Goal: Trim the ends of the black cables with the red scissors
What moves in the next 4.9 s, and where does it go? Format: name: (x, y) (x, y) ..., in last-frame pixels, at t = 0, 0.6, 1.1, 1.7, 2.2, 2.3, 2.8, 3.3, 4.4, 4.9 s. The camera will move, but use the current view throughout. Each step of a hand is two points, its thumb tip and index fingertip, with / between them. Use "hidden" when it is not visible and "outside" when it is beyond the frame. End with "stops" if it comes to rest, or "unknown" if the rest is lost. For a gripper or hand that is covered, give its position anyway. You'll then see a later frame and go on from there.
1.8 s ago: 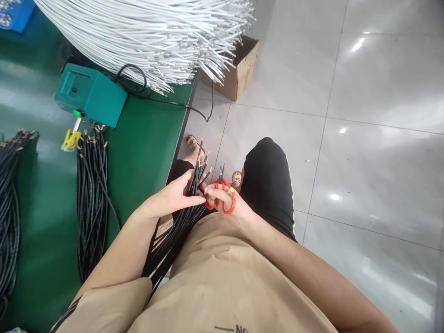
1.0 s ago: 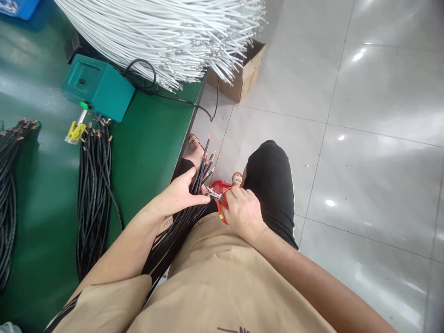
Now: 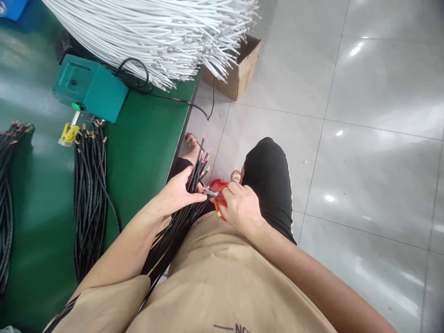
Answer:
red scissors: (219, 199) (225, 190) (226, 169) (239, 160) (231, 164) (231, 164) (224, 168) (228, 170) (220, 182) (224, 177)
left hand: (208, 197)/(205, 177) (208, 187)/(206, 179) (207, 179)/(204, 174) (204, 176)/(204, 173) (204, 176)/(200, 172) (205, 176)/(200, 172) (202, 174)/(196, 170) (201, 172)/(203, 168) (200, 171)/(203, 173) (199, 171)/(204, 169)
right hand: (217, 199)/(224, 197) (215, 188)/(223, 194) (208, 168)/(210, 168) (223, 155)/(220, 150) (215, 165)/(211, 166) (214, 163)/(214, 170) (206, 168)/(205, 172) (212, 169)/(211, 173) (208, 183)/(224, 190) (209, 177)/(228, 186)

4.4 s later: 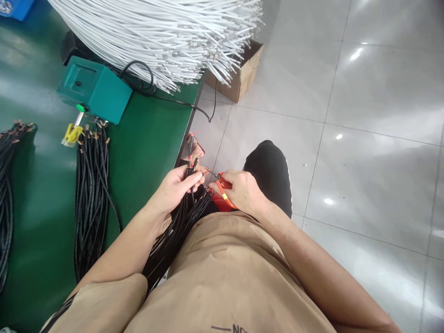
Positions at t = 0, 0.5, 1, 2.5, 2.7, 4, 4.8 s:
red scissors: (222, 185) (225, 180) (223, 186) (228, 180) (229, 174) (227, 168) (219, 181)
left hand: (202, 173)/(205, 175) (202, 173)/(207, 171) (207, 180)/(201, 172) (206, 182)/(196, 175) (206, 183)/(197, 174) (205, 180)/(194, 177) (201, 176)/(203, 164)
right hand: (210, 185)/(226, 192) (211, 180)/(230, 188) (217, 185)/(232, 195) (215, 178)/(219, 182) (213, 176)/(212, 172) (210, 167)/(212, 173) (218, 181)/(221, 179)

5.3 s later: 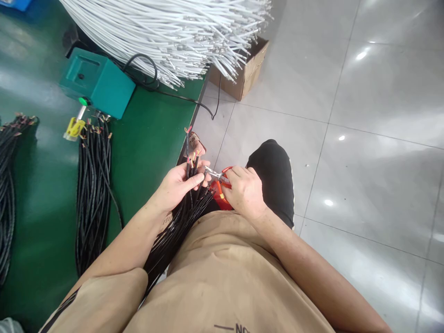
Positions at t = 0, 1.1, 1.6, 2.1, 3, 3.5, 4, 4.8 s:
red scissors: (222, 180) (224, 181) (226, 182) (227, 173) (229, 173) (228, 179) (222, 182) (222, 183)
right hand: (224, 177)/(226, 180) (226, 179)/(231, 183) (223, 177)/(233, 187) (210, 174)/(211, 174) (213, 173)/(213, 175) (215, 178)/(219, 183) (217, 180)/(225, 186) (218, 181)/(229, 189)

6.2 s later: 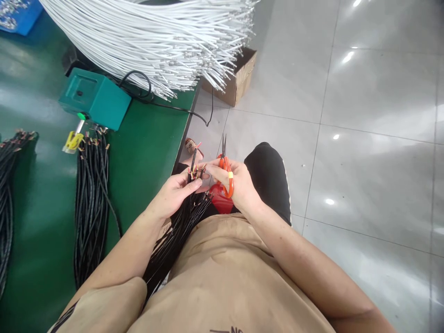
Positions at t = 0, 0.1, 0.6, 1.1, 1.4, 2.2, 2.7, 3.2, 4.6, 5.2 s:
red scissors: (224, 167) (224, 168) (221, 172) (222, 170) (223, 170) (222, 172) (223, 184) stops
left hand: (203, 180)/(210, 172) (202, 179)/(209, 169) (200, 176)/(201, 172) stops
right hand: (209, 166)/(202, 171) (208, 167)/(205, 173) (204, 171)/(205, 176) (205, 166)/(214, 179) (207, 167)/(216, 182) (207, 174)/(208, 179) (214, 181)/(220, 188) (222, 184)/(224, 186) (224, 179)/(228, 186) (222, 180)/(226, 185)

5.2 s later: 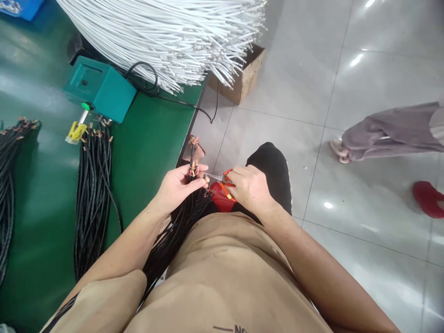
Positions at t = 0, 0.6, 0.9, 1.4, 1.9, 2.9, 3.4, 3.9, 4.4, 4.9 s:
red scissors: (224, 183) (226, 179) (223, 172) (226, 171) (220, 173) (225, 169) (230, 173) (224, 188) stops
left hand: (206, 180)/(207, 169) (206, 180)/(205, 164) (206, 181)/(206, 163) (207, 183)/(207, 164) (207, 186)/(208, 162) (206, 183)/(207, 166) (208, 184)/(199, 179) (206, 181)/(208, 172) stops
right hand: (225, 178)/(229, 183) (213, 176)/(214, 177) (204, 175)/(206, 174) (208, 170)/(210, 177) (205, 172)/(204, 174) (208, 167)/(207, 170) (215, 170)/(216, 174) (215, 185)/(218, 194) (220, 185)/(222, 185) (223, 185)/(227, 189)

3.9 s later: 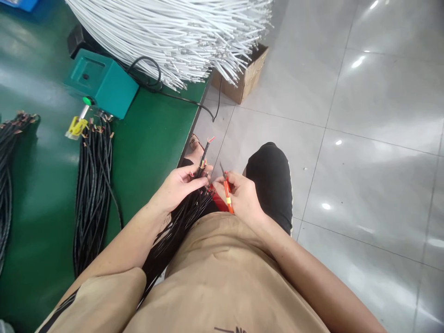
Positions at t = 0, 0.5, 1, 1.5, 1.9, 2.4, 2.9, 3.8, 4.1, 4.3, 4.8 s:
red scissors: (227, 187) (222, 185) (224, 187) (223, 187) (223, 188) (223, 186) (223, 187) (227, 185) (232, 175) (229, 172) (228, 173)
left hand: (209, 180)/(211, 171) (211, 184)/(212, 171) (210, 184)/(212, 172) (211, 184)/(213, 171) (211, 185)/(212, 172) (211, 184)/(212, 170) (210, 183)/(211, 170) (210, 181)/(209, 170) (211, 181)/(208, 169) (210, 181)/(204, 173) (210, 182)/(199, 176)
right hand: (217, 184)/(220, 193) (222, 184)/(224, 184) (225, 184)/(229, 188) (218, 186)/(226, 187) (226, 183)/(231, 189) (222, 185)/(227, 186) (221, 186)/(229, 190) (220, 181)/(231, 193) (217, 172)/(212, 177) (211, 170)/(213, 181) (211, 172)/(211, 179)

